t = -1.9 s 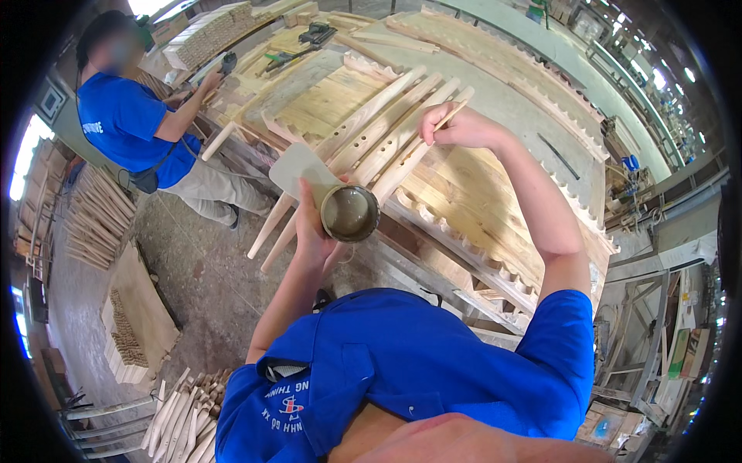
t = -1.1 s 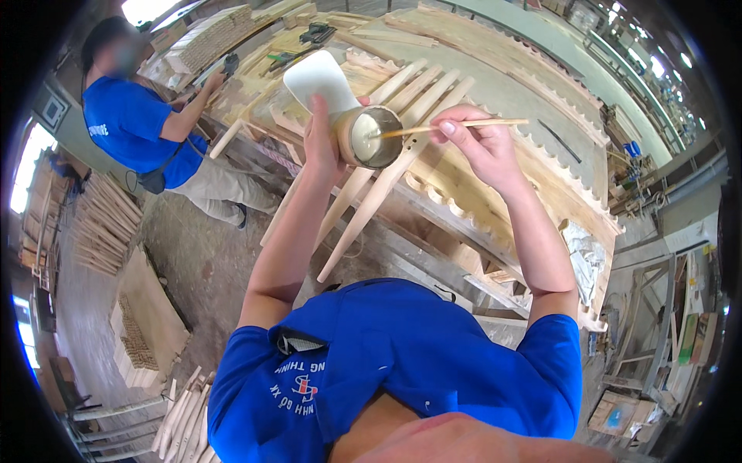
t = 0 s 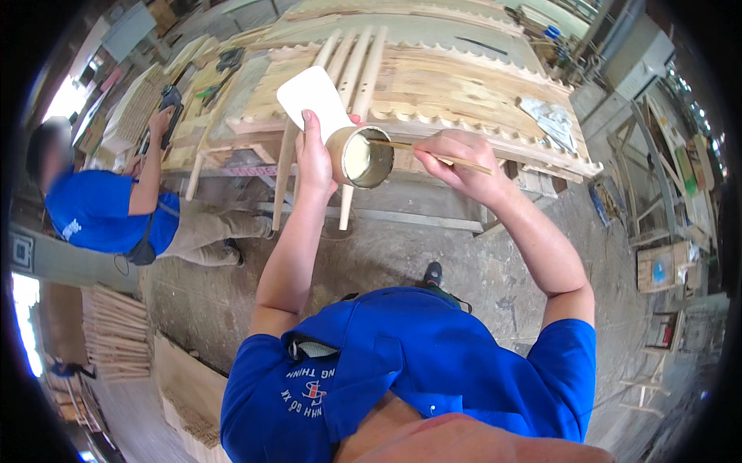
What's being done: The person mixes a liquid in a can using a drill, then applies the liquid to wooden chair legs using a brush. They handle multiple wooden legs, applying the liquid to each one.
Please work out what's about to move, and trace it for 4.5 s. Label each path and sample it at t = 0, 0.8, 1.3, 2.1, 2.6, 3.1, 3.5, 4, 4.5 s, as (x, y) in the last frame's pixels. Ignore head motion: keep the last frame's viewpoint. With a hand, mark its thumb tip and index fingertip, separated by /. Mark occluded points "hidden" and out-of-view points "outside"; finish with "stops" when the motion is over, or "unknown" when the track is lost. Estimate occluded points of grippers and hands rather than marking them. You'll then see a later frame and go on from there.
brown can with white flat handle: (359, 155) (423, 118) (429, 100) (602, 177) (633, 196) (678, 247) (688, 271) (690, 255) (696, 239)
thin wooden applicator stick: (431, 155) (553, 119) (490, 62) hidden hidden hidden hidden hidden hidden
left hand: (302, 111)/(340, 110) (408, 73)/(417, 86) (397, 64)/(425, 76) (606, 138)/(612, 164) (637, 185)/(638, 192) (680, 239)/(682, 248) (691, 264)/(691, 270) (692, 248)/(693, 253) (698, 232)/(698, 236)
right hand: (423, 154)/(423, 151) (565, 139)/(562, 133) (491, 89)/(487, 76) (629, 264)/(633, 257) (622, 306)/(622, 300) (570, 375)/(566, 377) (598, 367)/(596, 370) (658, 342)/(658, 343) (672, 306)/(672, 306)

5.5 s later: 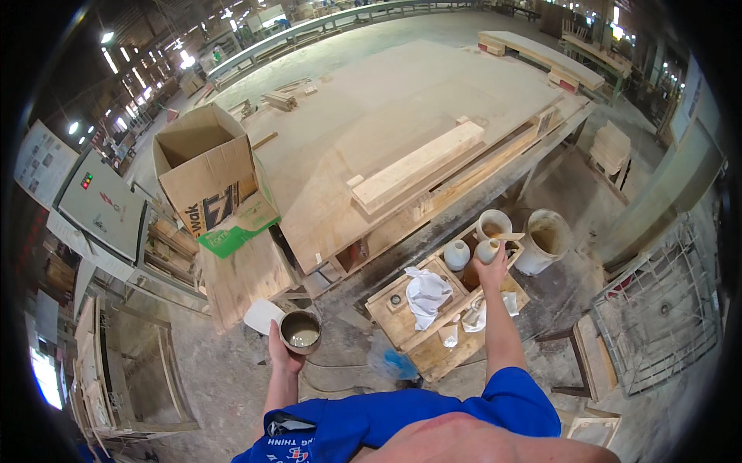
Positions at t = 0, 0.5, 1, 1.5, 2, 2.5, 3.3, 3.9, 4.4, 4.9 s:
brown can with white flat handle: (299, 331) (344, 294) (358, 303) (340, 324) (335, 320) (328, 320) (362, 307) (416, 301) (423, 283) (351, 326)
plastic bottle of amber liquid: (481, 260) (555, 257) (385, 352) (308, 352) (297, 345) (299, 345) (400, 325) (466, 324) (506, 290) (490, 248)
left hand: (273, 322)/(293, 313) (319, 272)/(350, 271) (322, 274)/(352, 274) (308, 290)/(337, 291) (305, 289)/(336, 291) (298, 287)/(329, 289) (341, 272)/(364, 275) (406, 265)/(421, 269) (395, 253)/(424, 254) (328, 305)/(353, 302)
right hand: (475, 260)/(504, 239) (539, 251)/(571, 219) (456, 339)/(406, 296) (383, 344)/(352, 315) (357, 325)/(338, 312) (355, 331)/(335, 315) (433, 327)/(421, 308) (480, 337)/(470, 310) (501, 300)/(510, 274) (478, 251)/(505, 237)

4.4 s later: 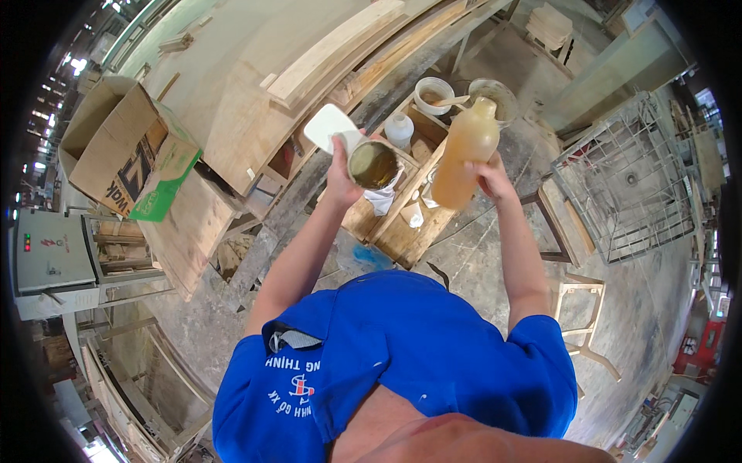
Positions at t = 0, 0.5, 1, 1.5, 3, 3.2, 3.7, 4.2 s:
brown can with white flat handle: (371, 163) (308, 234) (304, 241) (297, 245) (276, 267) (277, 269) (285, 250) (290, 224)
plastic bottle of amber liquid: (466, 154) (436, 116) (427, 131) stops
white plastic bottle: (399, 130) (399, 130) (399, 130) (398, 128) (273, 306) (273, 312) (291, 299) (321, 263)
left hand: (331, 139)/(364, 133) (277, 220)/(303, 208) (272, 231)/(296, 218) (263, 237)/(287, 221) (233, 254)/(258, 241) (235, 256)/(261, 244) (244, 245)/(269, 230) (244, 228)/(262, 208)
right hand: (463, 166)/(465, 137) (424, 121)/(450, 103) (430, 150)/(447, 135) (387, 137)/(415, 110) (338, 265)/(257, 257) (343, 277)/(265, 261) (332, 290)/(307, 244) (358, 268)/(346, 213)

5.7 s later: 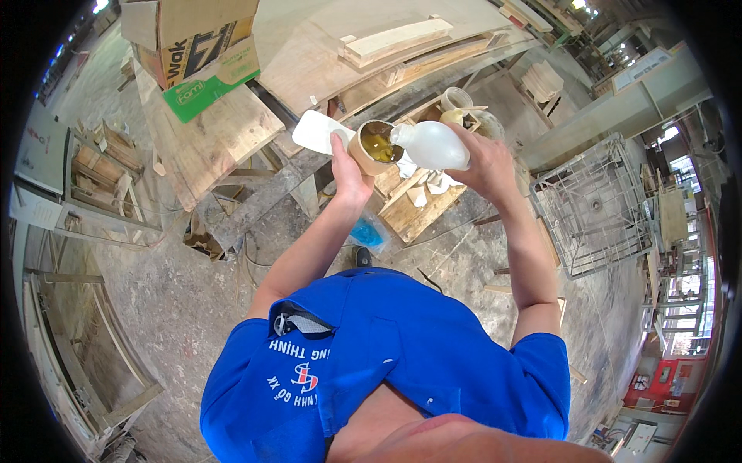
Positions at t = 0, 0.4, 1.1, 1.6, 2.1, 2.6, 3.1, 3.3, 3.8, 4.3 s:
brown can with white flat handle: (374, 146) (375, 141) (362, 128) (379, 131) (398, 123) (355, 150) (278, 243) (264, 271) (224, 405) (186, 423)
white plastic bottle: (443, 148) (436, 157) (423, 159) (435, 170) (447, 172) (454, 116) (428, 123) stops
left hand: (333, 136)/(354, 128) (331, 138)/(351, 126) (324, 121)/(335, 110) (346, 113)/(354, 107) (369, 104)/(375, 101) (327, 140)/(352, 134) (250, 243)/(266, 225) (235, 280)/(247, 259) (212, 414)/(207, 400) (178, 431)/(172, 416)
right hand: (454, 170)/(451, 124) (432, 185)/(449, 135) (432, 186)/(437, 138) (442, 192)/(440, 148) (454, 192)/(442, 152) (445, 128)/(459, 108) (415, 129)/(437, 122) (421, 130)/(436, 129) (305, 196)/(305, 189) (223, 327)/(225, 321)

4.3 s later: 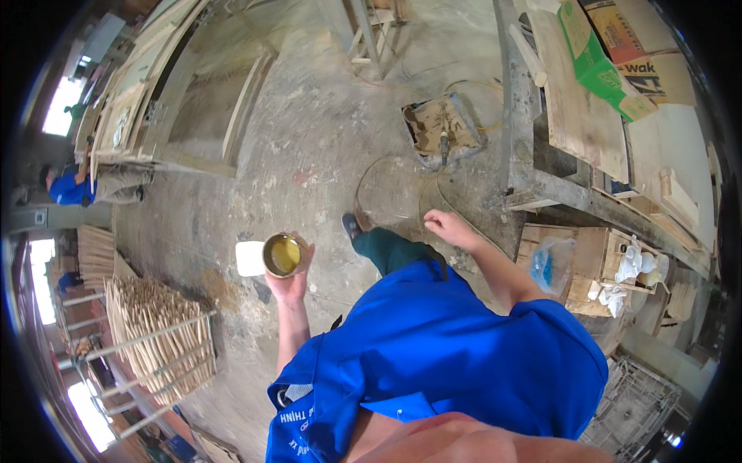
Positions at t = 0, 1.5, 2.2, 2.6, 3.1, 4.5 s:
brown can with white flat handle: (284, 255) (435, 60) (457, 68) (460, 78) (459, 108) (441, 123)
pneumatic mixing drill with hose: (444, 144) (444, 144) (455, 136) (462, 113) stops
left hand: (263, 252)/(276, 234) (442, 55)/(448, 64) (459, 60)/(465, 65) (459, 69)/(468, 75) (466, 95)/(468, 105) (452, 110)/(453, 125)
right hand: (427, 223)/(428, 219) (424, 133)/(424, 141) (457, 132)/(463, 138) (456, 110)/(466, 113) (461, 127)/(480, 128) (468, 119)/(471, 117)

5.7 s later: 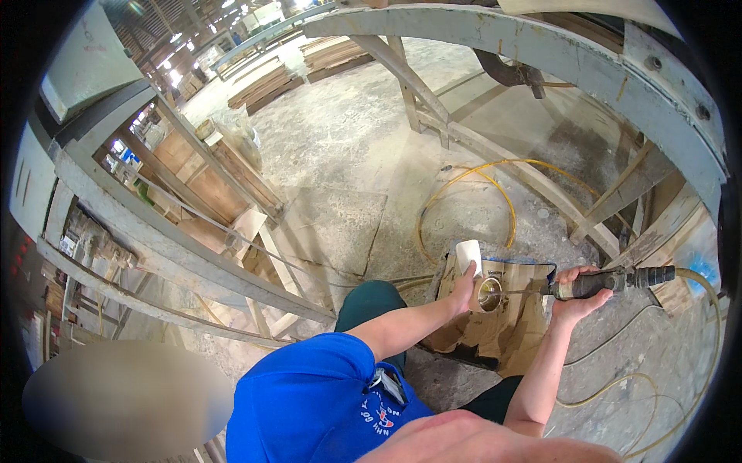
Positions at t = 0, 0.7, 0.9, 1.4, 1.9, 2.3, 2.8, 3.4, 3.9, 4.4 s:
brown can with white flat handle: (486, 293) (489, 294) (489, 293) (490, 293) (479, 285) (478, 286) (480, 284) (478, 280) stops
left hand: (474, 260)/(487, 274) (478, 260)/(487, 274) (478, 260)/(488, 275) (477, 259)/(488, 271) (467, 252)/(482, 264) (464, 251)/(478, 262) (462, 250)/(478, 259) (460, 246)/(478, 258) stops

